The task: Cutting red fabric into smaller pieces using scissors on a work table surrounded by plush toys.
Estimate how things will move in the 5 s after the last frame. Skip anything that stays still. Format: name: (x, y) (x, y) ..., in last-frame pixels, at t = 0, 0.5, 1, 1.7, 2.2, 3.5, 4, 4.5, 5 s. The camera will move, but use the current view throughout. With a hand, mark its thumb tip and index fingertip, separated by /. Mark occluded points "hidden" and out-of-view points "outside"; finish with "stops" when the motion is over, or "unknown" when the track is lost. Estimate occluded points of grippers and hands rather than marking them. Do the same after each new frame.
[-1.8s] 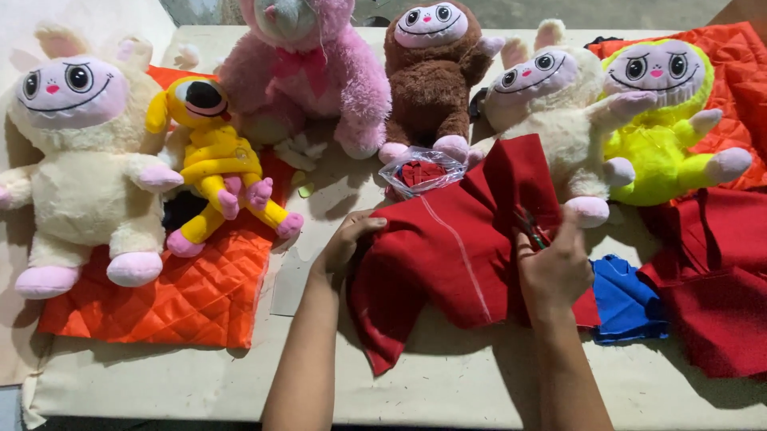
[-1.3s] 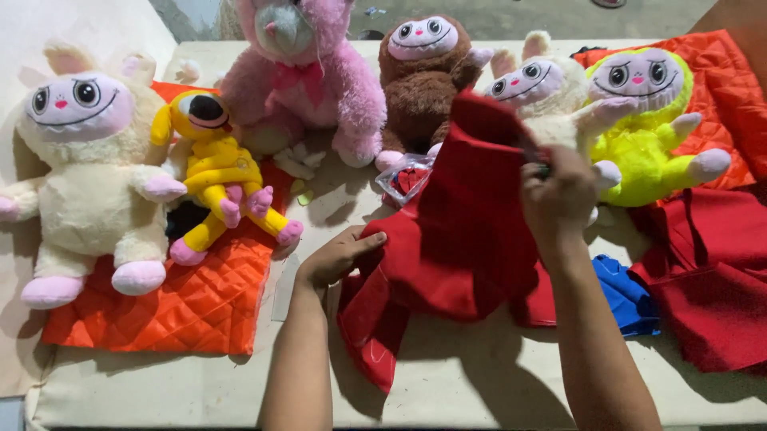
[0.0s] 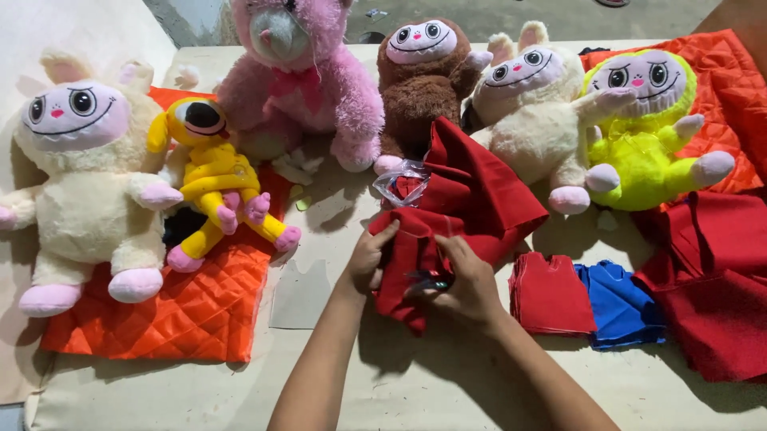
large red fabric: (461, 215) (461, 210) (456, 211) (456, 211) (457, 216) (455, 221) (458, 215) (452, 221) (503, 221)
small scissors: (429, 284) (506, 239) (445, 268) (477, 245) (502, 243) (480, 242) (475, 245) (479, 218) (604, 212)
clear plastic bag of fabric scraps: (401, 186) (401, 186) (401, 186) (401, 186) (401, 186) (324, 178) (304, 177) stops
left hand: (403, 221)/(408, 216) (424, 264)/(420, 232) (413, 248)/(410, 225) (386, 232)/(353, 173) (391, 256)/(402, 230) (385, 211)/(364, 188) (325, 200)/(326, 187) (402, 249)/(373, 232) (411, 244)/(402, 210)
right hand: (422, 289)/(429, 236) (510, 236)/(494, 210) (448, 260)/(454, 229) (464, 248)/(459, 239) (490, 228)/(479, 233) (468, 232)/(466, 240) (465, 237)/(461, 238) (493, 234)/(511, 187) (606, 231)/(641, 202)

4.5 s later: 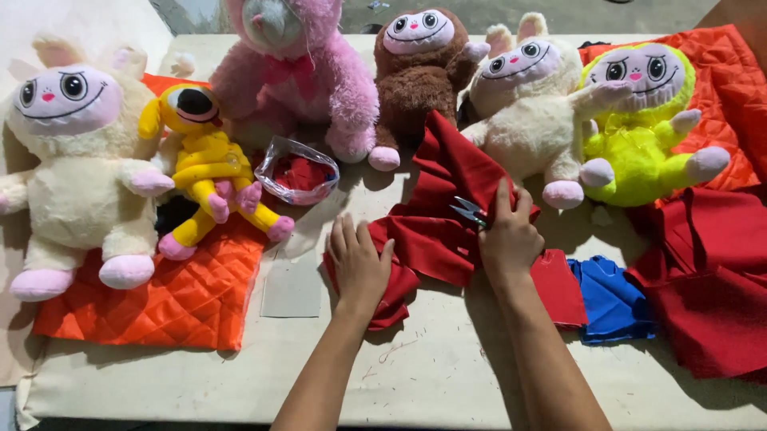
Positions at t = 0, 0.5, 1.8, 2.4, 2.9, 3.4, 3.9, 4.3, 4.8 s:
large red fabric: (443, 215) (494, 216) (476, 194) (473, 206) (482, 205) (469, 205) (469, 200) (470, 210) (465, 208)
small scissors: (471, 213) (595, 209) (431, 243) (482, 238) (439, 291) (439, 256) (465, 229) (424, 249) (423, 246)
left hand: (393, 244)/(365, 226) (403, 238)/(394, 205) (333, 204)/(335, 211) (367, 296)/(336, 242) (412, 236)/(403, 219) (393, 243)/(395, 198) (403, 246)/(408, 222) (403, 249)/(405, 212) (400, 252)/(409, 218)
right hand: (485, 230)/(504, 183) (596, 228)/(631, 199) (414, 264)/(435, 235) (468, 225)/(474, 214) (424, 265)/(431, 251) (441, 254)/(434, 242) (444, 243)/(447, 213) (426, 257)/(417, 265) (430, 248)/(417, 266)

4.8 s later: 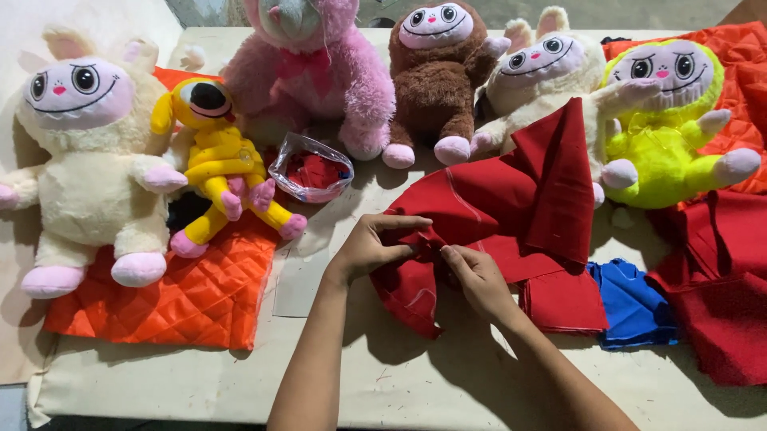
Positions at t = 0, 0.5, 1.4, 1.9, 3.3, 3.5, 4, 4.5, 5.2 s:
small scissors: (441, 247) (440, 250) (443, 233) (437, 239) (443, 237) (443, 237) (446, 238) (456, 238) (448, 239)
left hand: (420, 254)/(429, 218) (420, 258)/(428, 211) (410, 236)/(416, 197) (417, 248)/(424, 207) (411, 237)/(418, 208) (418, 242)/(425, 207) (433, 253)/(442, 213) (419, 241)/(424, 203) (429, 257)/(436, 205)
right hand: (449, 249)/(434, 267) (447, 251)/(439, 271) (450, 229)/(444, 252) (449, 237)/(436, 258) (451, 230)/(449, 261) (448, 235)/(447, 266) (447, 237)/(446, 265) (460, 233)/(458, 264) (450, 235)/(449, 269)

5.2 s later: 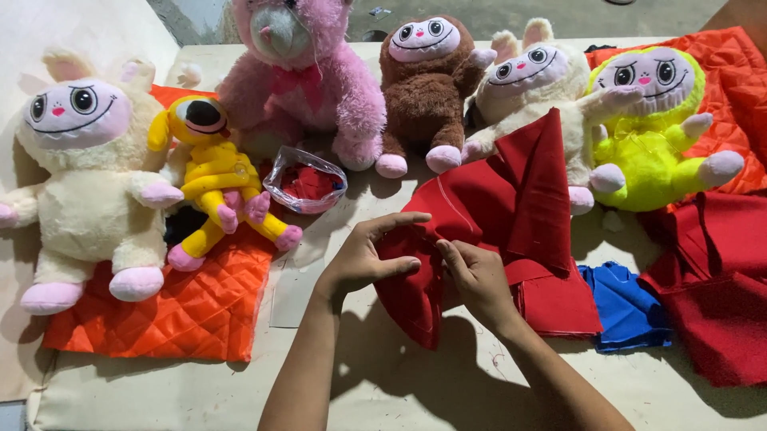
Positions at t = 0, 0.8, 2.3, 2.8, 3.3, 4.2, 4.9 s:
small scissors: (440, 245) (443, 245) (439, 242) (434, 242) (440, 244) (441, 247) (440, 261)
left hand: (421, 263)/(426, 212) (421, 268)/(419, 191) (429, 280)/(429, 198) (425, 277)/(426, 194) (434, 284)/(441, 209) (438, 290)/(451, 216) (389, 236)/(371, 173)
right hand: (442, 242)/(442, 275) (441, 238)/(446, 278) (444, 239)/(446, 275) (446, 236)/(449, 272) (447, 239)/(444, 267) (446, 238)/(446, 270) (424, 296)/(429, 286)

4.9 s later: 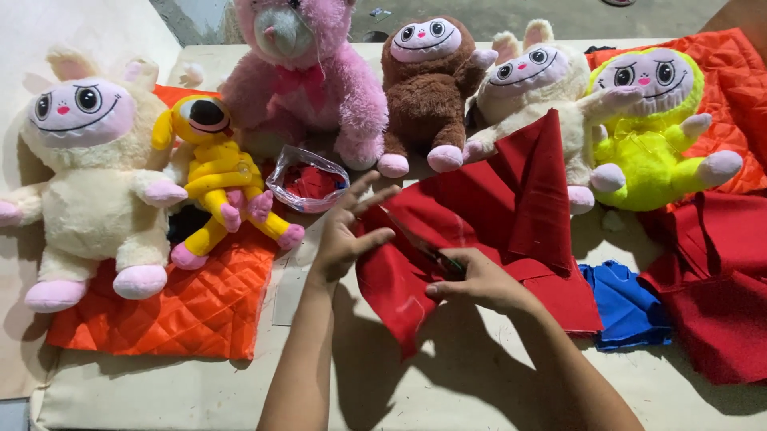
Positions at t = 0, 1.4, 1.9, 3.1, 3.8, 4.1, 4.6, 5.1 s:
large red fabric: (489, 210) (503, 198) stops
small scissors: (441, 260) (495, 224) (499, 225) (454, 243) (457, 235) (474, 231) (455, 240) (460, 248)
small red fabric rectangle: (393, 287) (424, 241) (421, 237) (419, 244) (420, 244) (415, 238) (342, 277) (317, 276)
left hand: (390, 235)/(373, 172) (438, 287)/(427, 223) (425, 255)/(436, 236) (442, 280)/(428, 219) (395, 233)/(374, 206) (378, 219)/(376, 186) (327, 257)/(318, 233) (402, 237)/(394, 249)
right hand: (426, 295)/(430, 285) (481, 216)/(483, 213) (485, 206)/(474, 213) (447, 251)/(471, 225) (463, 242)/(468, 235) (468, 231)/(473, 230) (441, 240)/(446, 233) (450, 251)/(443, 240)

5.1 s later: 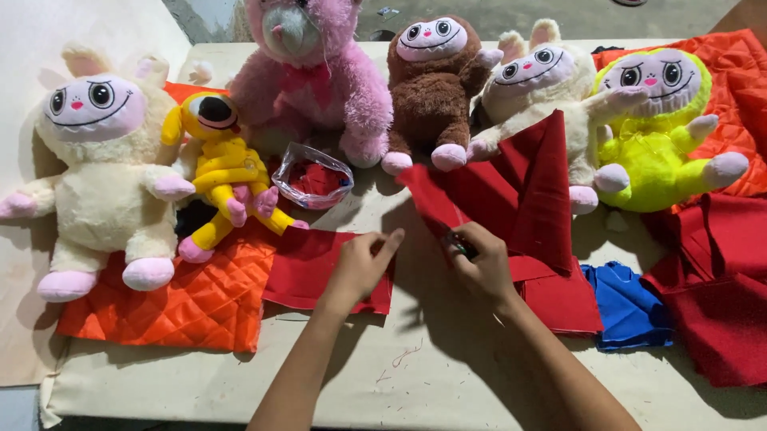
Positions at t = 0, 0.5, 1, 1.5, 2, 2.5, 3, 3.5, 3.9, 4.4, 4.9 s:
large red fabric: (501, 201) (474, 218) (468, 198) (471, 200) (470, 197) (472, 186) stops
small scissors: (461, 245) (512, 218) (582, 196) (482, 236) (458, 258) (464, 245) (442, 260) (435, 267) (441, 270) (439, 270) (447, 274)
left hand: (404, 233)/(396, 245) (403, 220)/(408, 215) (370, 207)/(382, 195) (387, 222)/(383, 206) (390, 214)/(387, 203) (369, 208)/(406, 192) (428, 235)/(420, 222) (428, 237)/(428, 287) (428, 236)/(438, 255) (430, 240)/(438, 264) (440, 240)/(446, 245)
right hand: (452, 249)/(446, 237) (498, 220)/(522, 199) (576, 183)/(599, 171) (473, 238)/(461, 236) (451, 275)/(444, 289) (445, 239)/(434, 240) (429, 268)/(433, 233) (443, 270)/(428, 284) (450, 265)/(431, 266) (449, 269)/(428, 264) (457, 259)/(451, 280)

